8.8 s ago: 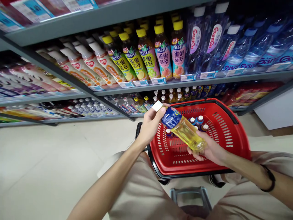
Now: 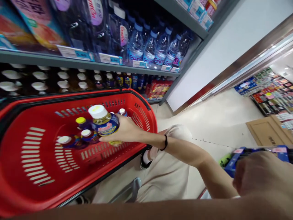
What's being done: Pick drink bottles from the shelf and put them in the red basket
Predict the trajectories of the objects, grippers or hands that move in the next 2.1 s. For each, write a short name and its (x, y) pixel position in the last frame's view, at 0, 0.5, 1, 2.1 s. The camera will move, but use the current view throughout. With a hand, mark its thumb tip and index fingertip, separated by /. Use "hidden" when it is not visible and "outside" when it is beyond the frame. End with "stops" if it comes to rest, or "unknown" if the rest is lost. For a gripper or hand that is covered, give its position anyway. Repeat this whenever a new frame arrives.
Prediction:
yellow drink bottle with blue label and white cap: (107, 126) (112, 127) (102, 130) (88, 133)
right hand: (101, 142)/(106, 121) (101, 139)/(104, 121) (92, 137)/(97, 130) (60, 135)/(78, 123)

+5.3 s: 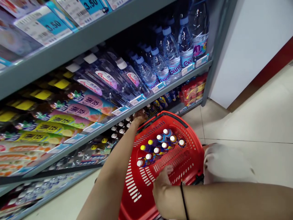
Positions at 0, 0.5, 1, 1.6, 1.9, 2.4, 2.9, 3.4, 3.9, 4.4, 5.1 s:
yellow drink bottle with blue label and white cap: hidden hidden (132, 127) (84, 192) (107, 181) (111, 180) (111, 184) (101, 203) (99, 205) (104, 194) (103, 193)

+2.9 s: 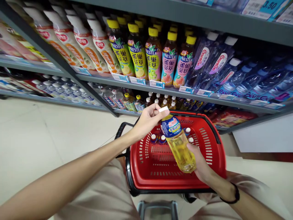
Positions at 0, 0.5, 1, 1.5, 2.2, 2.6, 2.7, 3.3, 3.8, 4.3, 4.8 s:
yellow drink bottle with blue label and white cap: (177, 141) (178, 150) (177, 150) (170, 144) (171, 143) (171, 143) (170, 141) (168, 136) stops
left hand: (171, 111)/(159, 115) (172, 114)/(168, 118) (178, 122)/(171, 124) (169, 112)/(169, 119) (169, 115)/(168, 121) (164, 107)/(166, 114) (160, 104)/(164, 111) (164, 112)/(162, 109) (167, 115)/(164, 114) stops
right hand: (186, 141)/(176, 141) (188, 144)/(171, 159) (185, 142)/(165, 156) (177, 149)/(174, 142) (176, 151)/(173, 143) (184, 141)/(166, 152) (183, 146)/(165, 157) (180, 150)/(172, 144) (180, 147)/(173, 142) (180, 146)/(171, 141) (179, 147)/(174, 144)

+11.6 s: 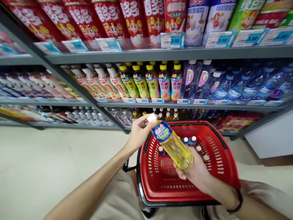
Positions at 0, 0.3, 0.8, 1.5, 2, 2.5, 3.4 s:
left hand: (159, 120)/(158, 119) (164, 130)/(166, 128) (169, 138)/(169, 121) (169, 136)/(169, 121) (169, 135)/(169, 122) (166, 130)/(166, 121) (159, 123)/(161, 122)
right hand: (184, 145)/(174, 155) (184, 146)/(176, 158) (185, 145)/(176, 159) (186, 146)/(177, 159) (185, 145)/(176, 158) (184, 147)/(174, 160) (182, 156)/(174, 158)

